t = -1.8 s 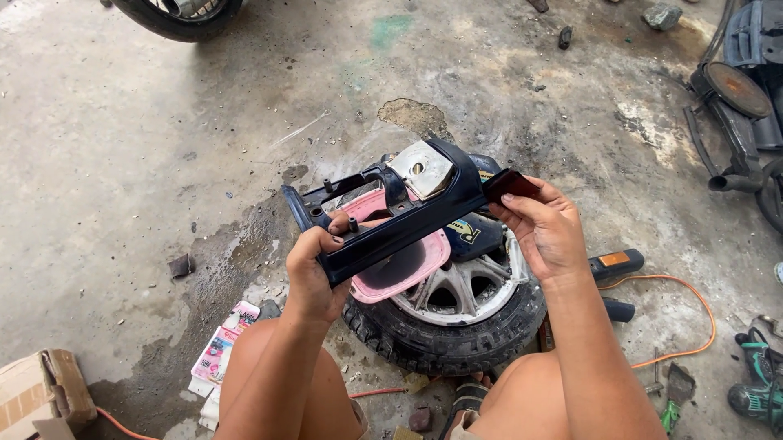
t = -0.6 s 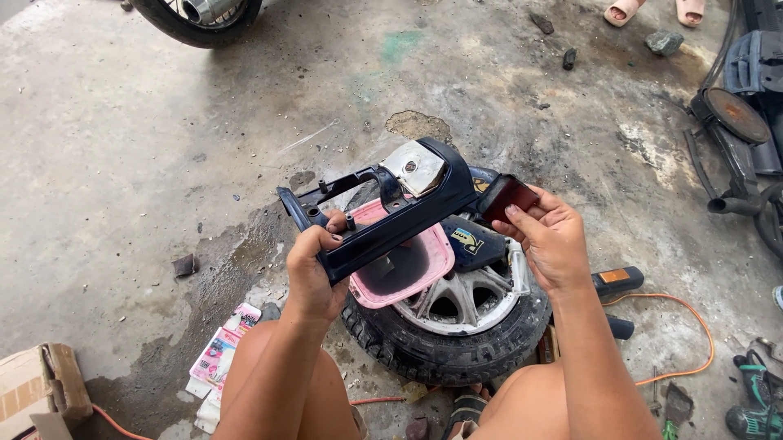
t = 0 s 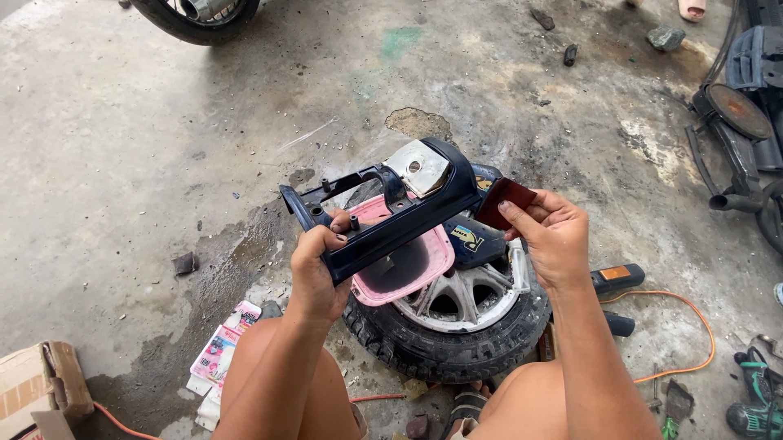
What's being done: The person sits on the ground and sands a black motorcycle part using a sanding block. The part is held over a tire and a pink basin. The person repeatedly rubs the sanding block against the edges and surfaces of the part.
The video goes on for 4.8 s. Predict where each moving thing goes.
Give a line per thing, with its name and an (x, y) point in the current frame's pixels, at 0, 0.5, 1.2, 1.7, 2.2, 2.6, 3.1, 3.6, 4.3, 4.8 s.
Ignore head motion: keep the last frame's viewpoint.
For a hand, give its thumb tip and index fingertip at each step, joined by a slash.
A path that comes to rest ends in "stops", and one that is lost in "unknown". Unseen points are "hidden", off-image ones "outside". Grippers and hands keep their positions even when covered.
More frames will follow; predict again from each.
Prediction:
dark red sanding block: (504, 203) (497, 195) (463, 196) (460, 200) (459, 201) stops
left hand: (341, 242)/(331, 223) (346, 248)/(340, 231) (382, 267)/(366, 259) (387, 274)/(371, 263) (381, 273)/(367, 259) (384, 271)/(368, 256) (387, 280)/(372, 264) (382, 267)/(369, 254) (385, 269)/(372, 257) (388, 283)/(377, 270)
right hand: (504, 205)/(514, 196) (497, 196)/(493, 191) (474, 210)/(455, 204) (479, 203)/(461, 197) (461, 221)/(444, 219) (452, 226)/(438, 221) (467, 211)/(453, 209) (449, 229)/(434, 229) (461, 218)/(453, 217) (465, 218)/(459, 209)

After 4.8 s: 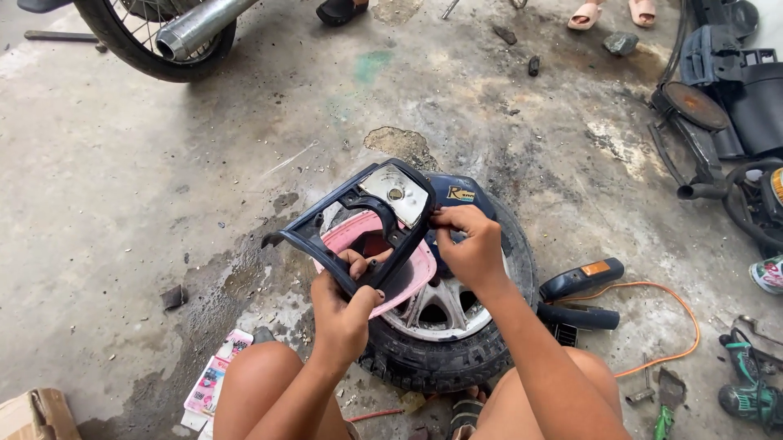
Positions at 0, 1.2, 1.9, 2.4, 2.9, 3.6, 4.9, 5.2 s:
left hand: (372, 299)/(360, 286) (354, 286)/(350, 275) (366, 292)/(355, 279) (360, 287)/(357, 275) (352, 284)/(356, 268) (360, 288)/(357, 279) (361, 292)/(358, 284) (362, 294)/(358, 285)
right hand: (442, 230)/(436, 221) (429, 254)/(418, 244) (435, 238)/(428, 239) (430, 254)/(426, 242) (434, 257)/(426, 245) (446, 237)/(439, 224) stops

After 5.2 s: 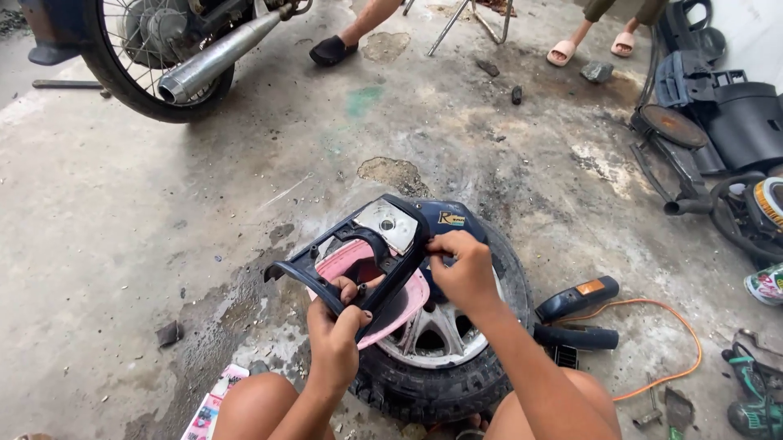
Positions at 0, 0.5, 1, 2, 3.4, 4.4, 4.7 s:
right hand: (437, 258)/(430, 249) (436, 262)/(431, 254) (424, 283)/(415, 273) (438, 263)/(432, 255) (420, 282)/(412, 273) (430, 262)/(427, 257) (434, 261)/(431, 254)

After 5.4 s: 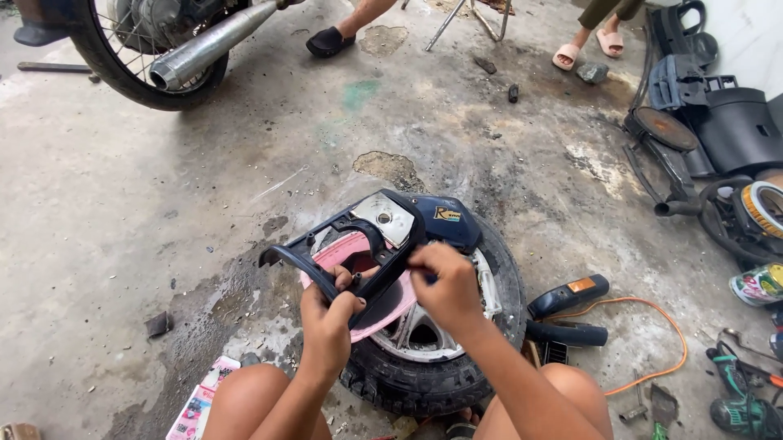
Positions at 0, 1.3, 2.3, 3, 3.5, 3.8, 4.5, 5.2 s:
black motorcycle cover with silver plate: (352, 253) (351, 245) (333, 252) (373, 249) (381, 252) stops
dark red sanding block: hidden (460, 237) (420, 241) (444, 247) (453, 239) (461, 241) (458, 243) (458, 247)
left hand: (351, 303)/(348, 292) (340, 298)/(326, 283) (327, 318)/(319, 302) (393, 317)/(388, 307) (402, 327)/(392, 318) (416, 331)/(404, 322) (408, 329)/(398, 320) (402, 326)/(393, 316)
right hand: (417, 272)/(409, 264) (458, 227)/(460, 219) (418, 226)/(418, 232) (432, 239)/(430, 242) (442, 231)/(442, 233) (450, 234)/(450, 236) (446, 234)/(443, 238) (444, 241)/(444, 245)

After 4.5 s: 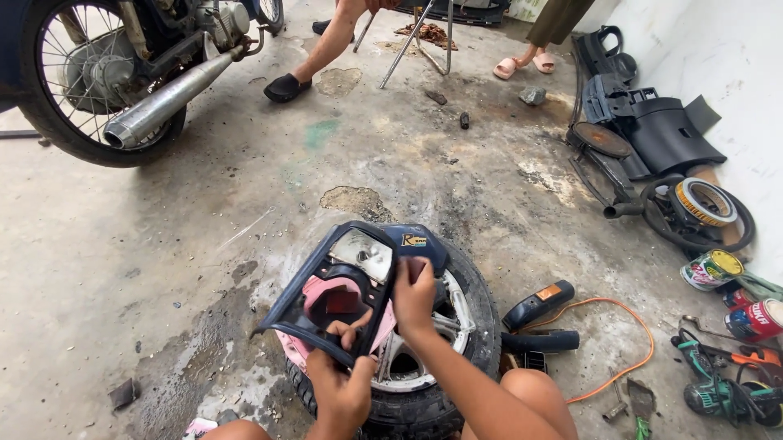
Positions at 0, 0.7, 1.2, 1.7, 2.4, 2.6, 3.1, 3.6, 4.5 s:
black motorcycle cover with silver plate: (338, 291) (334, 289) (343, 290) (333, 290) (334, 282) (332, 291) (327, 291) (321, 290) (315, 302)
left hand: (366, 363)/(355, 355) (359, 361)/(348, 353) (366, 362)/(355, 357) (361, 363)/(347, 358) (352, 345)/(343, 337) (355, 364)/(347, 351) (354, 360)/(343, 343) (352, 357)/(341, 346) (345, 378)/(333, 366)
right hand: (401, 262)/(399, 265) (399, 268)/(401, 272) (410, 256)/(408, 258) (402, 255)/(402, 257) (399, 264)/(399, 270) (407, 255)/(408, 257) (395, 251)/(395, 254) (391, 259)/(394, 264) (389, 273)/(389, 271)

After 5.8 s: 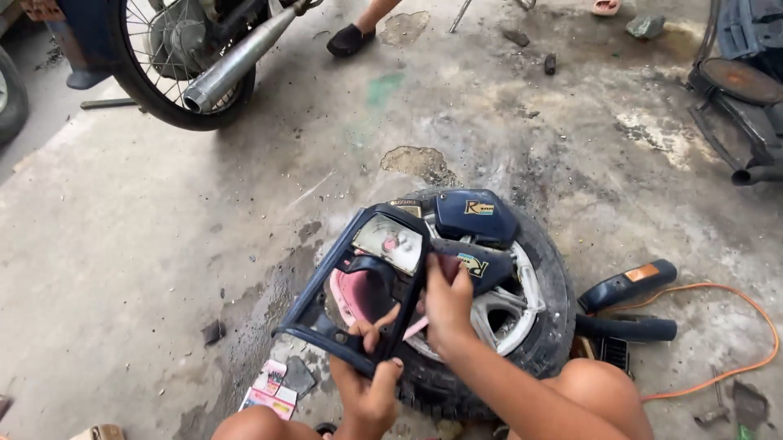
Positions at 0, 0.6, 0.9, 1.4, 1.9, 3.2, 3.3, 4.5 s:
black motorcycle cover with silver plate: (362, 285) (374, 279) (384, 271) (398, 268) (392, 267) (290, 296) (286, 295) (332, 289)
dark red sanding block: (447, 268) (456, 259) (468, 252) (478, 265) (476, 263) hidden hidden (392, 230)
left hand: (392, 371)/(376, 352) (401, 358)/(386, 345) (412, 353)/(398, 337) (418, 346)/(409, 331) (412, 348)/(406, 332) (263, 353)/(253, 329) (260, 357)/(247, 336) (310, 322)/(307, 312)
right hand: (435, 259)/(432, 263) (443, 250)/(439, 255) (456, 244)/(452, 245) (467, 257)/(461, 260) (462, 255)/(456, 254) (403, 310)/(396, 306) (395, 316)/(389, 312) (385, 228)/(393, 222)

